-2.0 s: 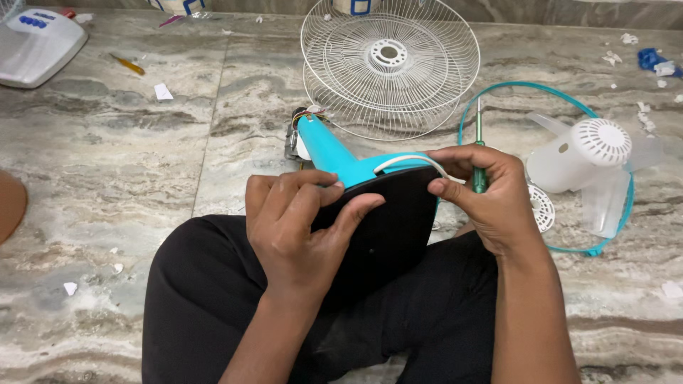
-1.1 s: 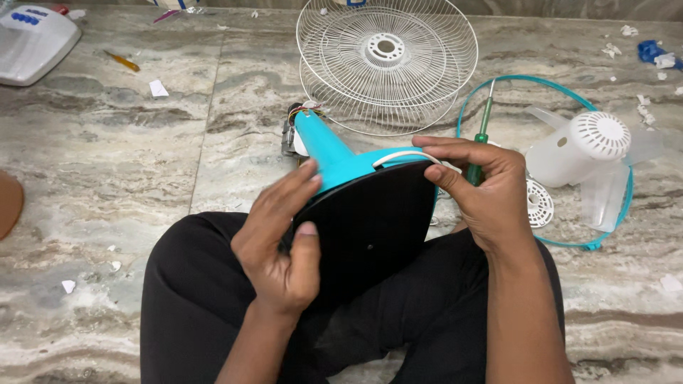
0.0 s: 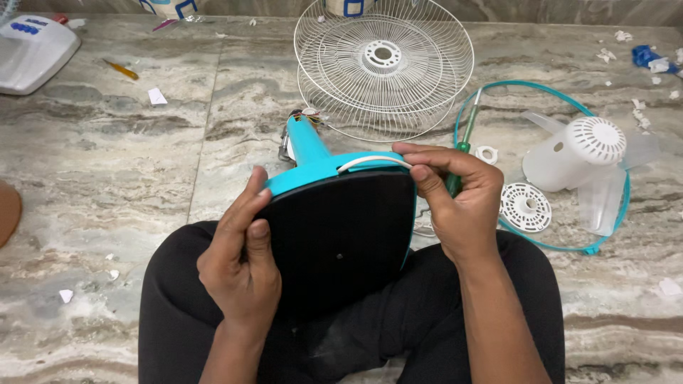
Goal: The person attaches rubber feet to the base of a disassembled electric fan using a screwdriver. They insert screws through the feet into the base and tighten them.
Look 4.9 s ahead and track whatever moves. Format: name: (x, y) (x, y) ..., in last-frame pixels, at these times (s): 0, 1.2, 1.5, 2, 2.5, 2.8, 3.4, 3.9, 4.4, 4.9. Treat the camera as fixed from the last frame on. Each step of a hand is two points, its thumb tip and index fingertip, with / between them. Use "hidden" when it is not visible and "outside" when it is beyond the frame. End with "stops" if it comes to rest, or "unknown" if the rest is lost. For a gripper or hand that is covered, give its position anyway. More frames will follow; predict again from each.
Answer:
turquoise fan base with black bottom plate: (337, 226) (346, 225) (347, 223) (351, 221) (352, 223) (352, 222) (340, 179) (328, 165) (298, 145) (292, 128)
green screwdriver: (463, 147) (479, 144) (465, 151) (451, 164) (439, 156) (444, 155) (451, 111) (419, 209) (388, 197) (378, 182)
left hand: (265, 212)/(268, 191) (280, 199)/(280, 186) (283, 201)/(283, 191) (289, 204)/(288, 193) (290, 207)/(287, 190) (289, 206)/(278, 185) (290, 203)/(261, 172) (266, 187)/(239, 164) (257, 206)/(218, 162) (253, 209)/(228, 166)
right hand: (408, 166)/(407, 157) (420, 166)/(422, 156) (414, 169)/(417, 159) (429, 156)/(403, 158) (414, 174)/(402, 157) (418, 172)/(407, 157) (418, 101)/(411, 92) (385, 201)/(388, 188) (351, 201)/(355, 186) (337, 181)/(342, 171)

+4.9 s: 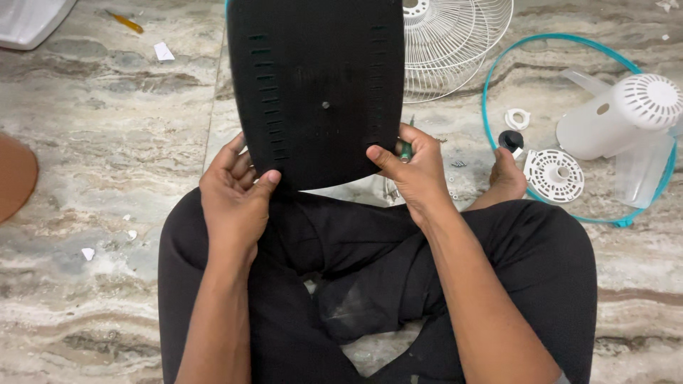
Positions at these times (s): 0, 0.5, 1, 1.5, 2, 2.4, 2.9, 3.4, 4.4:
turquoise fan base with black bottom plate: (319, 89) (295, 103) (293, 109) (292, 110) (294, 111) (294, 110) (301, 112) (299, 114) (296, 113)
green screwdriver: (407, 147) (381, 157) (377, 164) (377, 162) (386, 165) (386, 163) (385, 168) (384, 164) (388, 170)
left hand: (279, 173)/(253, 129) (259, 173)/(240, 150) (251, 177)/(230, 145) (257, 177)/(236, 145) (255, 177)/(242, 142) (255, 179)/(236, 138) (260, 182)/(241, 142) (249, 156)/(232, 139) (244, 170)/(223, 144)
right hand: (364, 146)/(369, 136) (341, 158)/(349, 147) (337, 168)/(350, 162) (337, 164)/(349, 155) (349, 176)/(354, 149) (347, 173)/(356, 144) (346, 170)/(354, 150) (344, 168)/(351, 149) (350, 180)/(354, 152)

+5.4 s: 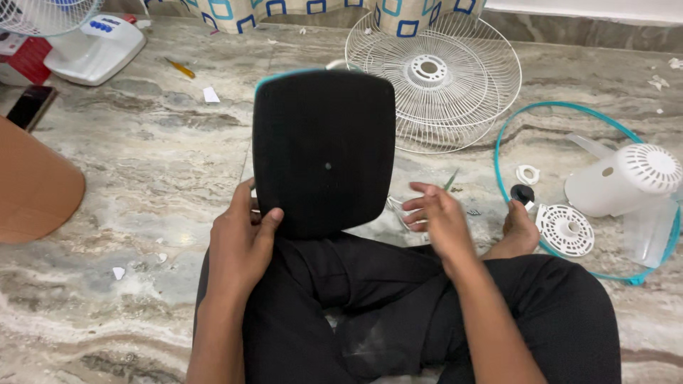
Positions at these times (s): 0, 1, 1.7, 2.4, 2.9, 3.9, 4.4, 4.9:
turquoise fan base with black bottom plate: (324, 153) (336, 131) (338, 130) (332, 129) (331, 128) (334, 126) stops
green screwdriver: (447, 186) (450, 203) (445, 192) (439, 192) (441, 191) (463, 197) (475, 180) (410, 193)
small black rubber foot: (435, 206) (435, 206) (435, 206) hidden hidden (437, 181) (442, 177) (361, 180)
left hand: (279, 211)/(259, 181) (295, 191)/(285, 182) (298, 194)/(286, 186) (294, 192)/(285, 184) (294, 193)/(282, 184) (291, 191)/(284, 183) (290, 187)/(290, 181) (287, 186)/(291, 182)
right hand: (426, 187)/(410, 185) (444, 203)/(455, 199) (438, 206)/(447, 200) (432, 209)/(442, 205) (430, 204)/(439, 202) (448, 183)/(446, 185) (450, 180)/(449, 181) (363, 193)/(370, 175)

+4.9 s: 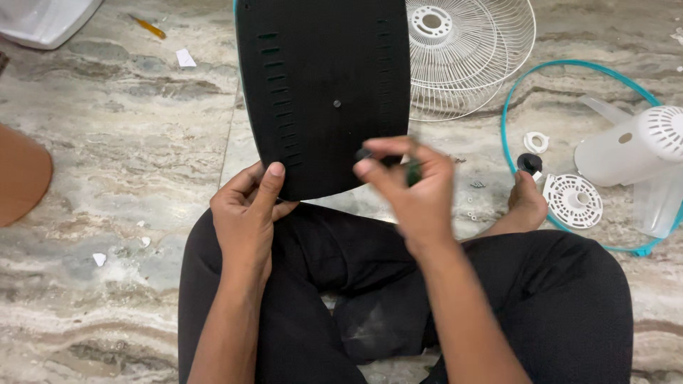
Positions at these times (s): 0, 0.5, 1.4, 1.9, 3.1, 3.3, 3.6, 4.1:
turquoise fan base with black bottom plate: (328, 91) (329, 94) (339, 96) (346, 100) (325, 96) (326, 98) (328, 99) (331, 104)
green screwdriver: (413, 169) (334, 199) (328, 200) (415, 168) (497, 132) (499, 126) (485, 153) (481, 158)
small black rubber foot: (363, 156) (298, 193) (298, 192) (292, 189) stops
left hand: (278, 164)/(282, 159) (277, 166)/(286, 164) (297, 191)/(276, 154) (293, 189)/(272, 153) (297, 184)/(292, 156) (296, 184)/(296, 161) stops
right hand: (361, 169)/(369, 149) (297, 204)/(300, 185) (296, 201)/(299, 181) (366, 154)/(407, 129) (463, 135)/(469, 128) (486, 144)/(495, 145) (491, 170)/(506, 162) (493, 171)/(504, 166)

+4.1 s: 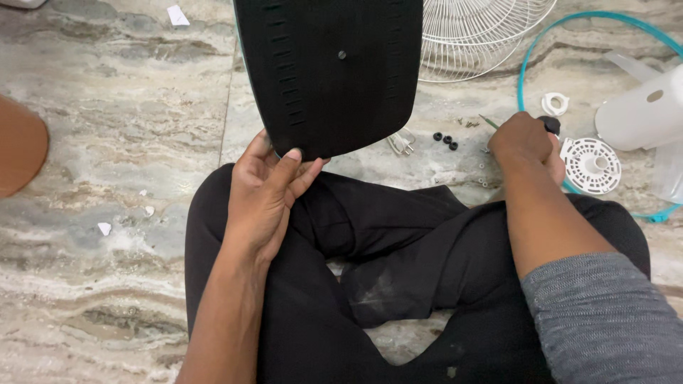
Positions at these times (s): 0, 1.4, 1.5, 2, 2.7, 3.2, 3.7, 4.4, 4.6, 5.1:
turquoise fan base with black bottom plate: (333, 59) (335, 52) (336, 52) (337, 52) (341, 53) (341, 54) (341, 56) (368, 60) (390, 69) (408, 92)
green screwdriver: (492, 124) (338, 164) (338, 163) (338, 161) (330, 162) (344, 174) (337, 166) (353, 141) (361, 138) (389, 127)
small black rubber foot: (297, 153) (297, 152) (297, 152) (297, 153) (301, 152) (302, 165) (298, 160) (308, 152) (313, 150) (324, 147)
left hand: (299, 149)/(298, 121) (296, 149)/(293, 114) (297, 150)/(294, 115) (292, 152)/(291, 116) (275, 145)/(289, 115) (269, 145)/(286, 117) (261, 138)/(293, 119) (303, 150)/(298, 118) (307, 149)/(305, 121) (321, 152)/(313, 123)
right hand: (504, 138)/(515, 132) (306, 163)/(305, 159) (306, 163)/(307, 160) (303, 157)/(308, 156) (297, 154)/(309, 137) (307, 166)/(306, 163) (302, 162)/(303, 154) (306, 151)/(323, 148) (312, 152)/(335, 143) (319, 151)/(409, 92)

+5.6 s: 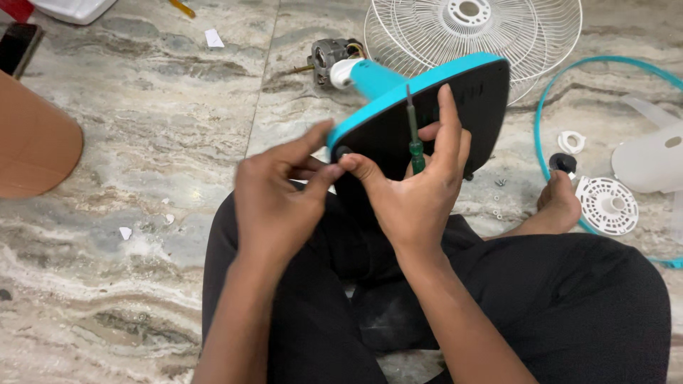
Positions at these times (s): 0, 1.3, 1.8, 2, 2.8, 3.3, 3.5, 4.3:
turquoise fan base with black bottom plate: (427, 128) (394, 133) (387, 135) (390, 134) stops
green screwdriver: (415, 144) (391, 160) (365, 199) (365, 197) (357, 197) stops
small black rubber foot: (343, 154) (317, 148) (314, 149) (318, 148) (318, 150) (319, 150) stops
left hand: (338, 170)/(329, 122) (320, 150)/(304, 117) (320, 150)/(307, 122) (325, 151)/(315, 125) (324, 153)/(316, 130) (325, 155)/(318, 133) (326, 156)/(321, 134) (336, 163)/(323, 134)
right hand: (337, 167)/(448, 93) (379, 177)/(385, 145) (361, 205)/(371, 189) (363, 204)/(373, 188) (357, 206)/(359, 191) (346, 209)/(357, 187) (342, 208)/(359, 188) (352, 204)/(366, 180)

